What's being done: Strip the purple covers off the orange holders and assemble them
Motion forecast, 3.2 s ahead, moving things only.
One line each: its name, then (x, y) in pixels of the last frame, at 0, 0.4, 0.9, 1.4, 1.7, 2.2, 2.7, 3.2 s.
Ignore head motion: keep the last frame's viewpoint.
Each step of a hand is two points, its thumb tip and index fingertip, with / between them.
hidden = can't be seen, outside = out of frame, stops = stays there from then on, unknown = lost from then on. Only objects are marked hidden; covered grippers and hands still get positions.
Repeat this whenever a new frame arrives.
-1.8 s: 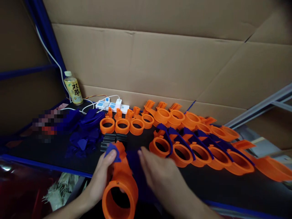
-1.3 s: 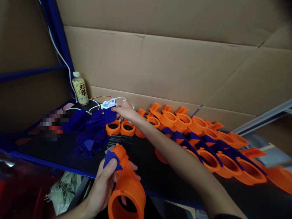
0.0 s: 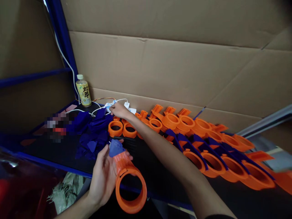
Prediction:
orange plastic ring holder: (129, 181) (130, 184) (123, 187) (127, 193) (124, 191) (112, 185) (111, 185) (111, 173)
small purple cover piece: (115, 148) (122, 143) (129, 139) (98, 137) (97, 136) hidden hidden hidden
left hand: (110, 144)/(123, 140) (115, 145)/(121, 147) (111, 146)/(118, 153) (115, 153)/(124, 156) (114, 150)/(120, 152) (110, 144)/(114, 142) (112, 144)/(115, 142) (106, 138)/(111, 140)

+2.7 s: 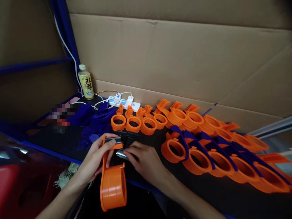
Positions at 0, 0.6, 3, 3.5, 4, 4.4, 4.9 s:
orange plastic ring holder: (113, 181) (113, 169) hidden (272, 178) stops
orange plastic ring holder: (269, 178) (269, 178) hidden (282, 175) (181, 181) (135, 192) (125, 181)
purple cover sheet: (260, 161) (260, 161) hidden (260, 151) (167, 157) (137, 160) (146, 147)
small purple cover piece: hidden hidden hidden hidden (150, 157) (123, 155) (103, 147)
left hand: (115, 138)/(118, 136) (109, 132)/(114, 134) (120, 146)/(127, 147) (124, 147)/(129, 150) (144, 176)/(148, 148) (127, 155)/(125, 142) (108, 145)/(114, 134)
right hand: (127, 151)/(124, 152) (138, 137)/(136, 132) unknown

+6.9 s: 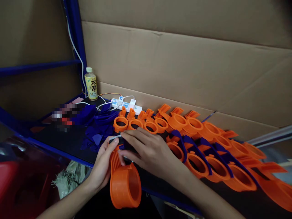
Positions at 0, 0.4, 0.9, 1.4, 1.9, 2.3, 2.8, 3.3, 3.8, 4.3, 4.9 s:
orange plastic ring holder: (124, 181) (127, 188) (129, 176) (127, 171) (126, 184) (124, 184) (120, 179) (112, 170) (111, 172) (114, 178) (115, 169)
small purple cover piece: (122, 142) (128, 148) (123, 142) (121, 138) (116, 127) (106, 130) hidden hidden hidden hidden hidden
left hand: (118, 139)/(119, 140) (122, 140)/(125, 148) (117, 138)/(120, 146) (115, 135)/(118, 143) (118, 140)/(123, 141) (120, 141)/(125, 143) (123, 142)/(125, 141) (109, 133)/(113, 134) (112, 134)/(116, 134) (121, 140)/(122, 141) (113, 132)/(118, 134)
right hand: (123, 151)/(121, 134) (133, 153)/(128, 138) (130, 145)/(122, 132) (127, 142)/(120, 131) (119, 126)/(119, 126) (110, 127)/(106, 126) (126, 137)/(120, 139) (133, 151)/(130, 150) (129, 158)/(126, 157) (124, 146)/(120, 138) (139, 139)/(137, 136)

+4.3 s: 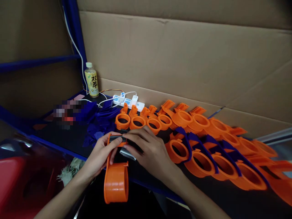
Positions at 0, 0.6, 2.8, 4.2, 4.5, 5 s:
orange plastic ring holder: (116, 176) (117, 167) hidden (276, 185) stops
orange plastic ring holder: (250, 176) (250, 176) (250, 176) (163, 200) (152, 200) (151, 202)
purple cover sheet: (245, 161) (245, 161) (245, 161) (167, 176) (155, 169) (158, 171)
small purple cover piece: hidden hidden hidden (139, 153) (143, 162) (130, 160)
left hand: (123, 138)/(124, 138) (114, 130)/(120, 131) (132, 148)/(138, 151) (143, 161)/(144, 150) (148, 167)/(142, 159) (134, 159)/(132, 144)
right hand: (126, 144)/(121, 135) (141, 136)/(140, 133) (273, 175)/(269, 173) unknown

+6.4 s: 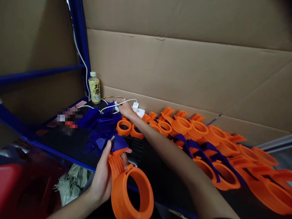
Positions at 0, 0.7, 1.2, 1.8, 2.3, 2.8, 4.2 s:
orange plastic ring holder: (130, 187) (130, 193) (126, 183) (123, 174) (124, 196) (122, 189) (115, 187)
small purple cover piece: (119, 144) (122, 147) (113, 141) (109, 138) (95, 134) (96, 134) hidden
left hand: (112, 140)/(126, 149) (117, 143)/(119, 151) (109, 138)/(111, 150) (104, 136)/(106, 147) (116, 149)/(124, 154) (113, 143)/(118, 146) (124, 145)/(122, 146)
right hand: (113, 101)/(115, 101) (128, 153)/(124, 142) (121, 144)/(114, 135) (119, 139)/(113, 131) (100, 129)/(99, 130) (103, 126)/(97, 127) (124, 149)/(120, 144)

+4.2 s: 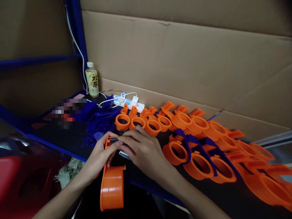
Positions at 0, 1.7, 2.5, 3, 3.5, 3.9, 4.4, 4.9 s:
orange plastic ring holder: (112, 181) hidden (251, 183) stops
orange plastic ring holder: (222, 169) (222, 169) (222, 169) (232, 169) (168, 206) (139, 176) (127, 184) (124, 177)
purple cover sheet: (220, 154) (220, 154) (220, 154) (228, 147) (166, 173) (147, 144) (112, 105) (108, 103)
small purple cover piece: hidden hidden hidden hidden (150, 165) (110, 146) (113, 146) (113, 138)
left hand: (122, 139)/(121, 140) (113, 137)/(117, 135) (125, 147)/(129, 151) (143, 169)/(148, 177) (150, 176)/(150, 153) (117, 146)/(119, 135) (110, 143)/(120, 133) (106, 135)/(118, 135)

